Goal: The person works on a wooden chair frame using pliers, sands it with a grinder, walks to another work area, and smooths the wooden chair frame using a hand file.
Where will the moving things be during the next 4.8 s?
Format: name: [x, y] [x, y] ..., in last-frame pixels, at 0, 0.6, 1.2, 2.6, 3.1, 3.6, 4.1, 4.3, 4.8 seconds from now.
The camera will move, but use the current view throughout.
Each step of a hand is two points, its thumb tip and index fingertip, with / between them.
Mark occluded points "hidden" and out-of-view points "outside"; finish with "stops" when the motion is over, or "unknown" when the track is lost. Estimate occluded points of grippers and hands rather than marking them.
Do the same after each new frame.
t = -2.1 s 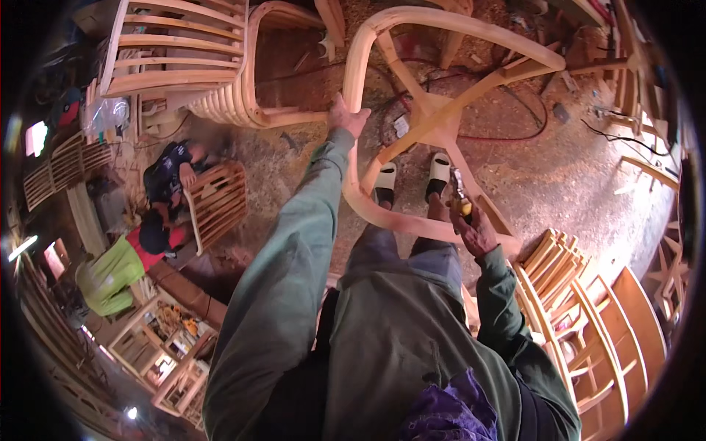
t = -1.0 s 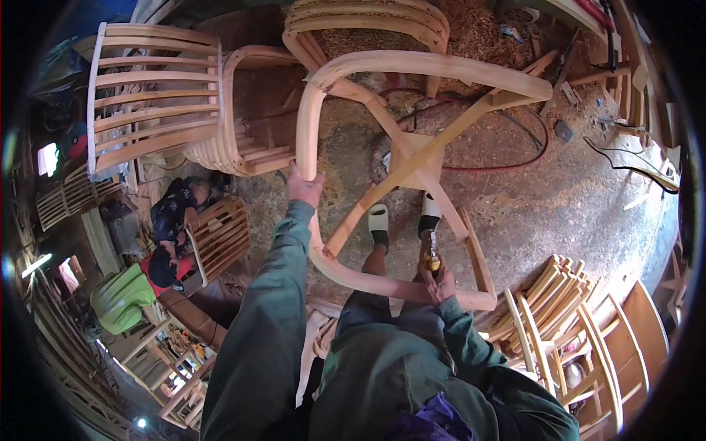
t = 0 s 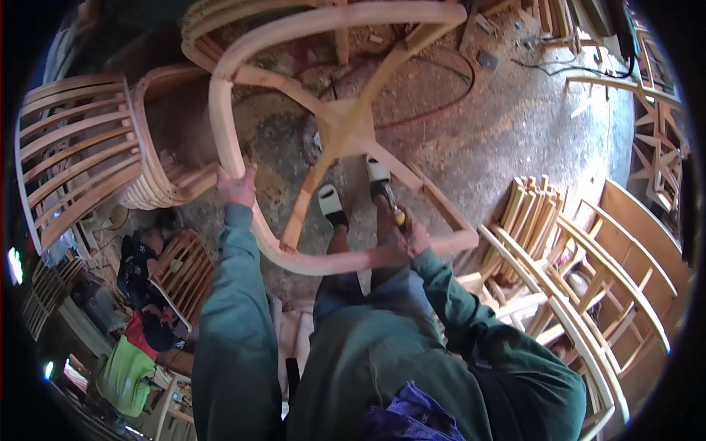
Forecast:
yellow-handled pliers: [395, 211] [392, 211] [393, 211] [472, 225] [483, 245] [524, 164] [531, 174] [521, 180] [512, 145]
left hand: [259, 168]/[228, 166] [250, 166]/[226, 162] [250, 167]/[226, 162] [246, 162]/[216, 157] [265, 171]/[223, 155] [400, 241]/[369, 230] [413, 226]/[378, 219] [432, 217]/[399, 208] [530, 157]/[514, 147]
right hand: [394, 226]/[396, 202] [389, 226]/[395, 204] [391, 225]/[394, 204] [470, 235]/[463, 222] [491, 251]/[474, 243] [532, 177]/[522, 163] [550, 190]/[534, 181] [538, 191]/[525, 186] [527, 171]/[512, 144]

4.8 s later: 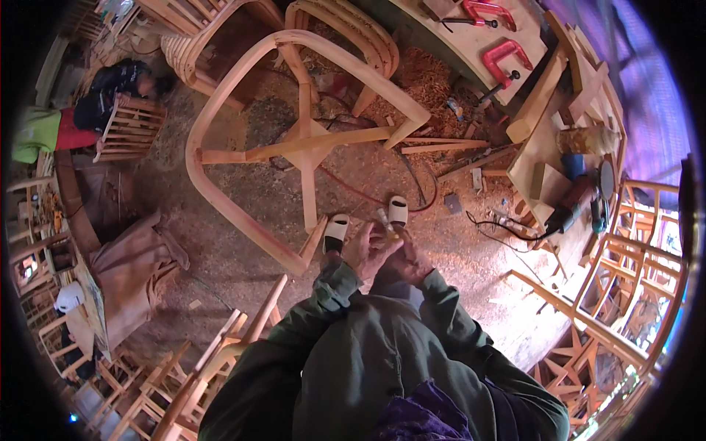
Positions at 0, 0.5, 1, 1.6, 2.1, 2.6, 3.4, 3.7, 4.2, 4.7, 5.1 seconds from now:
wooden chair frame with X-shaped brace: [307, 144] [307, 144] [307, 144] [303, 133] [345, 133] [335, 136] [326, 136] [329, 138] [328, 136] [359, 129] [312, 130]
yellow-handled pliers: [388, 229] [412, 217] [405, 189] [407, 163] [405, 160] [402, 161] [398, 156] [396, 157] [384, 156] [408, 152] [407, 153]
left hand: [394, 245]/[387, 229] [411, 226]/[407, 216] [401, 89]/[391, 71] [407, 81]/[393, 80] [412, 81]/[396, 82] [410, 83]/[399, 84] [413, 84]/[404, 88] [412, 84]/[403, 89] [410, 83]/[402, 89] [413, 82]/[402, 85] [412, 85]/[400, 76]
right hand: [387, 260]/[391, 232] [413, 233]/[411, 227] [408, 204]/[401, 196] [411, 172]/[407, 158] [407, 170]/[406, 156] [403, 171]/[402, 157] [397, 161]/[399, 151] [389, 157]/[390, 153] [381, 157]/[378, 163] [403, 158]/[415, 169] [403, 157]/[407, 167]

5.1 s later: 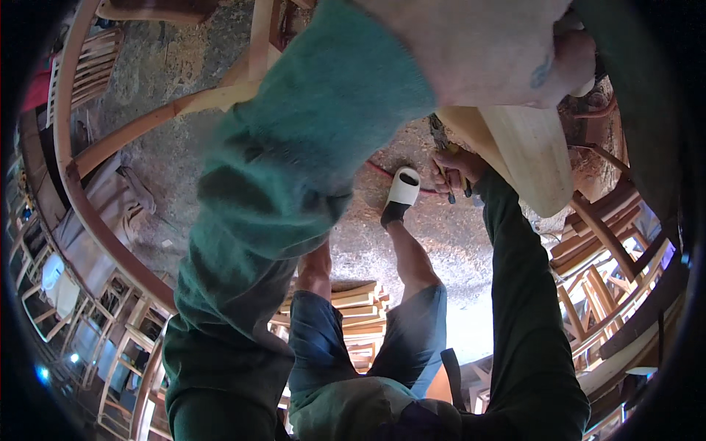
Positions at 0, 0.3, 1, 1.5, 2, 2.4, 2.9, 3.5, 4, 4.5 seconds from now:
wooden chair frame with X-shaped brace: [245, 88] [261, 93] stops
yellow-handled pliers: [446, 149] [448, 178] [440, 144] [423, 179] [429, 185] [419, 193] [440, 161] [445, 146] [448, 142] [447, 151]
left hand: [563, 61]/[533, 5] [457, 102]/[406, 46] [454, 159]/[454, 156] [447, 175]/[439, 182] [437, 186]/[431, 168] [419, 191]/[417, 179] [444, 167]/[446, 152] [454, 155]/[451, 135] [462, 157]/[456, 141] [469, 154]/[461, 160]
right hand: [436, 155]/[436, 173] [446, 161]/[439, 169] [434, 181]/[457, 156] [439, 221]/[438, 213] [425, 219]/[429, 188] [415, 224]/[422, 190] [441, 181]/[444, 169] [446, 165]/[453, 150] [447, 160]/[451, 149] [458, 160]/[454, 172]

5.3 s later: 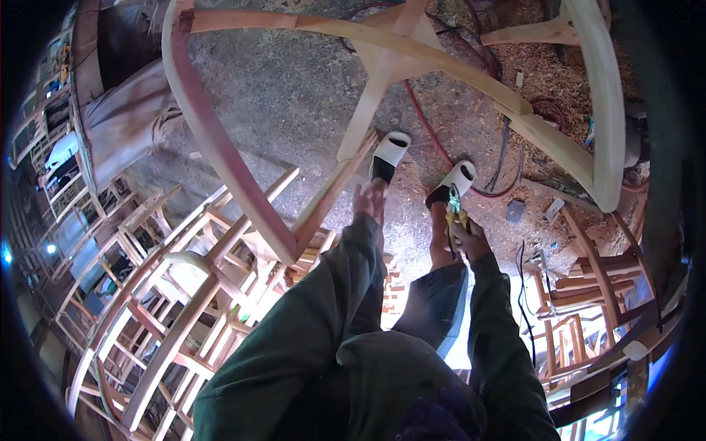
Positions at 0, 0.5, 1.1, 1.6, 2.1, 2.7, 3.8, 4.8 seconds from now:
wooden chair frame with X-shaped brace: [395, 46] [395, 46] [395, 46] [395, 46] [388, 41] [374, 47] [379, 47] [381, 23]
yellow-handled pliers: [456, 213] [437, 229] [498, 304] hidden [673, 277] hidden hidden hidden
left hand: [365, 185]/[364, 180] [337, 196]/[345, 192] [296, 193]/[308, 191] [254, 175]/[277, 164] [294, 168]/[300, 158] [287, 176]/[304, 165] [324, 166]/[330, 157] [262, 119]/[273, 116]
right hand: [452, 222]/[448, 217] [431, 243]/[433, 235] [478, 329]/[491, 299] unknown

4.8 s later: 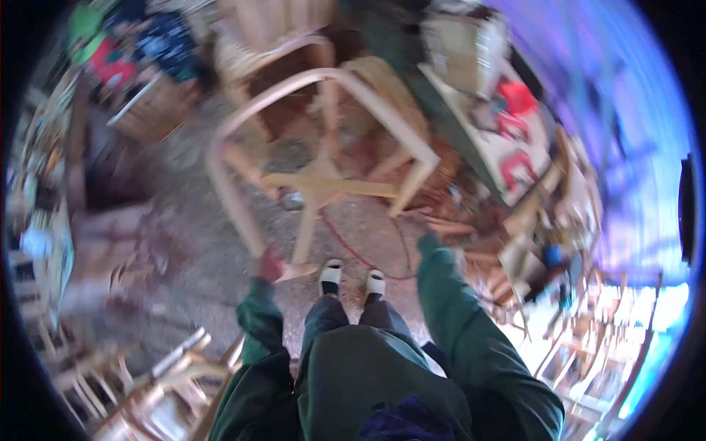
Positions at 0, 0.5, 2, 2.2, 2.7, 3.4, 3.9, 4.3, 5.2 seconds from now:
wooden chair frame with X-shaped brace: [320, 185] [330, 196] [336, 201] [336, 201] [329, 201] [344, 210] [328, 211] [324, 220] [309, 254]
red angle grinder with sanding disc: [555, 280] [555, 280] [555, 280] [555, 280] [542, 278] [552, 298] [541, 294] [526, 296] [496, 292]
left hand: [267, 243]/[268, 246] [276, 262]/[271, 260] [299, 306]/[286, 290] [305, 309]/[283, 286] [307, 290]/[311, 282] [332, 294]/[333, 283] [309, 296]/[311, 275] [306, 299]/[309, 271] [292, 332]/[291, 303]
right hand: [396, 223]/[400, 214] [429, 289]/[432, 276] [539, 273]/[541, 272] [535, 265]/[536, 265] [546, 279]/[537, 270] [548, 311]/[535, 302] [540, 309]/[524, 298] [521, 314]/[512, 302] [495, 316]/[482, 306]

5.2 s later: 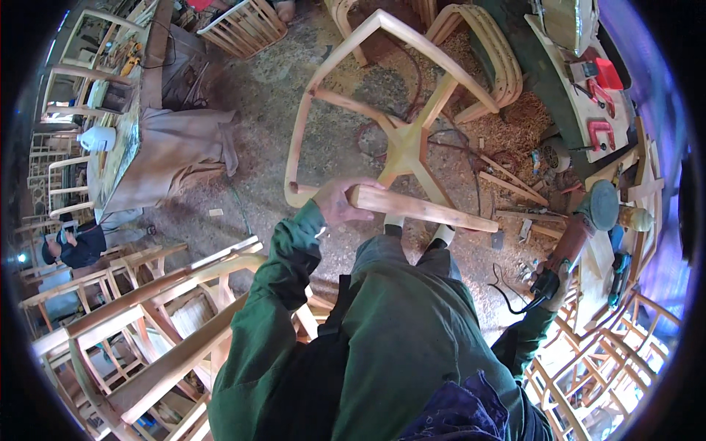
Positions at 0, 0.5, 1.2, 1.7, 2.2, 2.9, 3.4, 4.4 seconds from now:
wooden chair frame with X-shaped brace: [405, 148] [385, 146] [361, 144] [366, 148] [364, 139] [352, 111] [347, 96] [347, 96]
red angle grinder with sanding disc: [572, 239] [557, 218] [516, 188] [487, 170] [459, 171] [415, 179] [394, 127] [373, 79]
left hand: [369, 220]/[377, 187] [331, 190]/[328, 163] [294, 134]/[280, 126] [259, 142]/[263, 143] [253, 130]/[256, 133] [264, 96]/[258, 100] [310, 126]/[308, 126] [382, 109]/[371, 91]
right hand: [566, 266]/[554, 256] [552, 249]/[542, 244] [523, 221]/[515, 214] [499, 196]/[495, 190] [464, 196]/[465, 188] [415, 196]/[421, 192] [396, 148]/[406, 138] [374, 89]/[373, 95]

